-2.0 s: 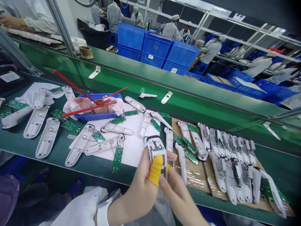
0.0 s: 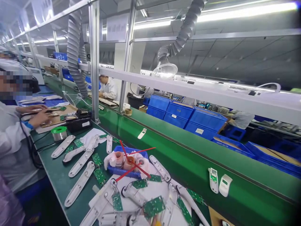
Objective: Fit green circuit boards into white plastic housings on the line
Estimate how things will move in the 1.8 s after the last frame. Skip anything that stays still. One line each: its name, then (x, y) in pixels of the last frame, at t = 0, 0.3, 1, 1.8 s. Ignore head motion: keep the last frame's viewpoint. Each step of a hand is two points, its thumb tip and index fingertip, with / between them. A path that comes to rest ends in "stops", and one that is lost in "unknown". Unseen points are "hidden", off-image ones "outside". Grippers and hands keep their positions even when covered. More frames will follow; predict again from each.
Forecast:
white plastic housing with wired green circuit board: hidden hidden (98, 225) outside
pair of red-handled brushes: (132, 169) (132, 169) (145, 143) outside

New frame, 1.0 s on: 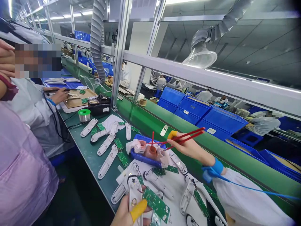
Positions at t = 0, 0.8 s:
white plastic housing with wired green circuit board: (135, 201) outside
pair of red-handled brushes: (182, 137) outside
left hand: (145, 200)/(139, 192) outside/(188, 220)
right hand: (167, 140)/(169, 144) outside

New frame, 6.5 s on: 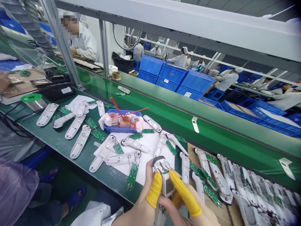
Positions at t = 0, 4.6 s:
white plastic housing with wired green circuit board: (163, 185) (244, 139)
white plastic housing with wired green circuit board: (124, 90) (115, 168)
pair of red-handled brushes: (130, 121) (148, 100)
left hand: (157, 174)/(156, 156) (124, 166)/(122, 160)
right hand: (163, 194)/(168, 172) (135, 107)/(136, 111)

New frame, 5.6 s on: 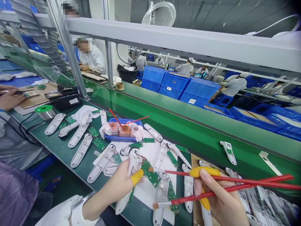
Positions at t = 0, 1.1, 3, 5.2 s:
white plastic housing with wired green circuit board: (130, 178) (127, 181) (137, 195) (152, 203)
pair of red-handled brushes: (223, 183) (205, 203) (129, 134) (129, 134)
left hand: (146, 169)/(143, 162) (143, 169)/(138, 164) (143, 177)/(149, 176) (157, 212)/(148, 170)
right hand: (196, 170)/(195, 190) (199, 189)/(191, 198) (164, 186)/(153, 189) unknown

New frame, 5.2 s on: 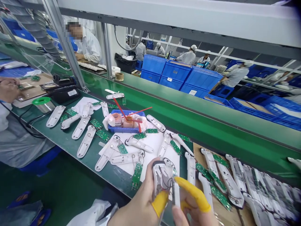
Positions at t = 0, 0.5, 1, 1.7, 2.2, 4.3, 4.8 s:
white plastic housing with wired green circuit board: (162, 187) (163, 188) (166, 190) (171, 193) (172, 195) hidden (214, 121)
white plastic housing with wired green circuit board: (115, 96) (115, 96) (115, 96) (115, 96) (115, 96) (115, 96) (178, 98)
left hand: (169, 195)/(156, 158) (161, 175)/(163, 161) (158, 166)/(164, 157) (167, 164)/(173, 164) (173, 172)/(156, 163) unknown

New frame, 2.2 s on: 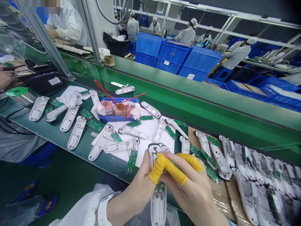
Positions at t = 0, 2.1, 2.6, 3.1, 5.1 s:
white plastic housing with wired green circuit board: (158, 185) hidden (285, 126) stops
white plastic housing with wired green circuit board: (125, 90) (125, 90) (165, 84) (180, 155) (115, 153)
pair of red-handled brushes: (126, 110) (126, 110) (126, 110) hidden (131, 114)
right hand: (162, 169)/(160, 161) (179, 96)/(181, 93) (163, 98)/(163, 95) (180, 137)/(166, 135) (130, 118)/(132, 107)

